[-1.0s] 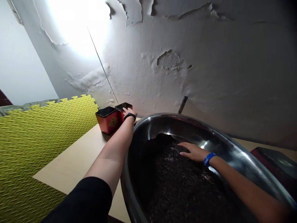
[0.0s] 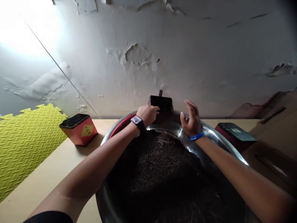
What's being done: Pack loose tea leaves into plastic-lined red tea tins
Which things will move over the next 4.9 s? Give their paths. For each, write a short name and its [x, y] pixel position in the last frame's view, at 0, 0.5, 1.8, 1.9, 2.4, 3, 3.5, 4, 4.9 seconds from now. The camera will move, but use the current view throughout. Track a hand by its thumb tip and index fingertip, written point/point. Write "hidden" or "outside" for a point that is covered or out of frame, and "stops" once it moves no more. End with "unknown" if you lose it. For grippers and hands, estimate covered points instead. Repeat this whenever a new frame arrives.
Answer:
red tea tin: [161, 108] [162, 137] [165, 137] [166, 138] [166, 144] [164, 140] [161, 140] stops
black tin lid with gold underside: [161, 102] [164, 127] [189, 114] [187, 130] [185, 152] stops
clear plastic liner bag: hidden hidden [165, 132] [166, 133] [167, 131] [168, 128] [166, 126] [162, 124] [165, 130]
left hand: [158, 112]/[157, 111] [165, 137]/[160, 139] [162, 140]/[159, 137] [163, 143]/[160, 142] [160, 157]/[162, 152] [164, 142]/[162, 143] [161, 127]/[164, 125] [156, 118]/[160, 116] [167, 131]/[166, 127]
right hand: [182, 115]/[185, 102] [169, 126]/[167, 125] [190, 111]/[190, 109] [185, 124]/[187, 125] [165, 140]/[165, 141] [176, 120]/[173, 123] [172, 119]/[170, 120] [168, 125]/[167, 121] [167, 137]/[164, 138]

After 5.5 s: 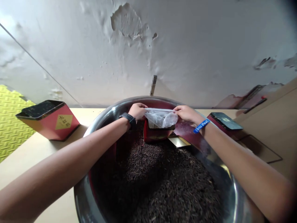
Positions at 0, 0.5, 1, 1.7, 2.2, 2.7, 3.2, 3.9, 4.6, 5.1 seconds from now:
clear plastic liner bag: [161, 118] [158, 119] [161, 122] [159, 118] [161, 115] [161, 115] [159, 113] [155, 116] [156, 118] [153, 121]
left hand: [147, 112]/[149, 109] [146, 116]/[146, 116] [147, 120]/[151, 119] [149, 112]/[145, 115] [150, 119]/[152, 115] [154, 123]/[150, 120] [150, 119]/[147, 119] [142, 111]/[142, 117] [143, 116]/[144, 119] [145, 107]/[147, 107]
right hand: [174, 115]/[172, 115] [170, 117]/[169, 119] [172, 123]/[169, 123] [173, 124]/[173, 119] [176, 128]/[174, 127] [174, 129]/[171, 129] [167, 122]/[169, 125] [168, 112]/[166, 114] unknown

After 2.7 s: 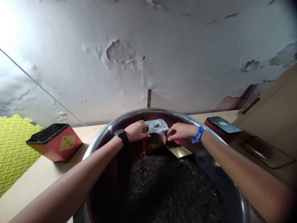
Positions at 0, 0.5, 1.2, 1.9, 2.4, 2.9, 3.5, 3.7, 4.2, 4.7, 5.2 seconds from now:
red tea tin: [154, 141] [154, 141] [154, 141] [154, 141] [154, 141] [148, 145] [148, 144] [152, 143] [155, 144] [154, 147] [152, 151]
clear plastic liner bag: [156, 126] [154, 125] [152, 128] [154, 129] [150, 133] [151, 136] [151, 136] [153, 136] [153, 135] [153, 139] [152, 143]
left hand: [150, 135]/[147, 132] [146, 132]/[144, 132] [138, 124]/[140, 130] [141, 128]/[143, 131] [141, 121]/[143, 120] [142, 127]/[147, 127] [141, 129]/[145, 125] [143, 129]/[148, 124] [148, 130]/[149, 129] unknown
right hand: [170, 140]/[168, 139] [162, 133]/[165, 136] [163, 123]/[163, 124] unknown

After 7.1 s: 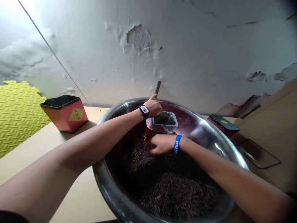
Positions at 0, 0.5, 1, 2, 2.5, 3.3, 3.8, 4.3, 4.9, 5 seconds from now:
red tea tin: [160, 129] [159, 128] [161, 127] [160, 131] [160, 132] [161, 134] [161, 132] [160, 135] stops
clear plastic liner bag: [163, 122] [162, 121] [163, 122] [162, 124] [161, 127] [162, 127] [163, 126] [163, 133] stops
left hand: [161, 113]/[159, 113] [160, 112]/[159, 112] [162, 114]/[161, 114] [160, 116]/[156, 115] [166, 115]/[162, 114] [217, 213]/[219, 190] [210, 195]/[207, 189] [174, 123]/[171, 122] [170, 126]/[175, 127] [170, 127]/[175, 129]
right hand: [148, 154]/[146, 150] [153, 186]/[146, 161] [149, 161]/[146, 151] [167, 109]/[164, 106] [168, 118]/[166, 118] [170, 119]/[167, 120] [169, 120]/[167, 120] [169, 122]/[165, 120] [171, 124]/[168, 122] [171, 124]/[168, 122]

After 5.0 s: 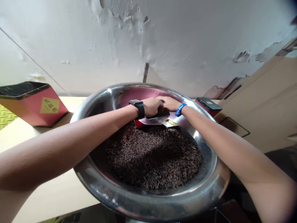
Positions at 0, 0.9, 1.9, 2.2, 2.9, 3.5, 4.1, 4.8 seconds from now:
clear plastic liner bag: [153, 118] [156, 119] [149, 107] [153, 112] [153, 112] [154, 119] stops
left hand: [157, 110]/[163, 112] [164, 116]/[161, 117] [177, 125]/[180, 125] [176, 148]/[182, 142] [167, 145]/[172, 143] [174, 118]/[177, 117] [165, 108]/[166, 106] [162, 106]/[164, 105]

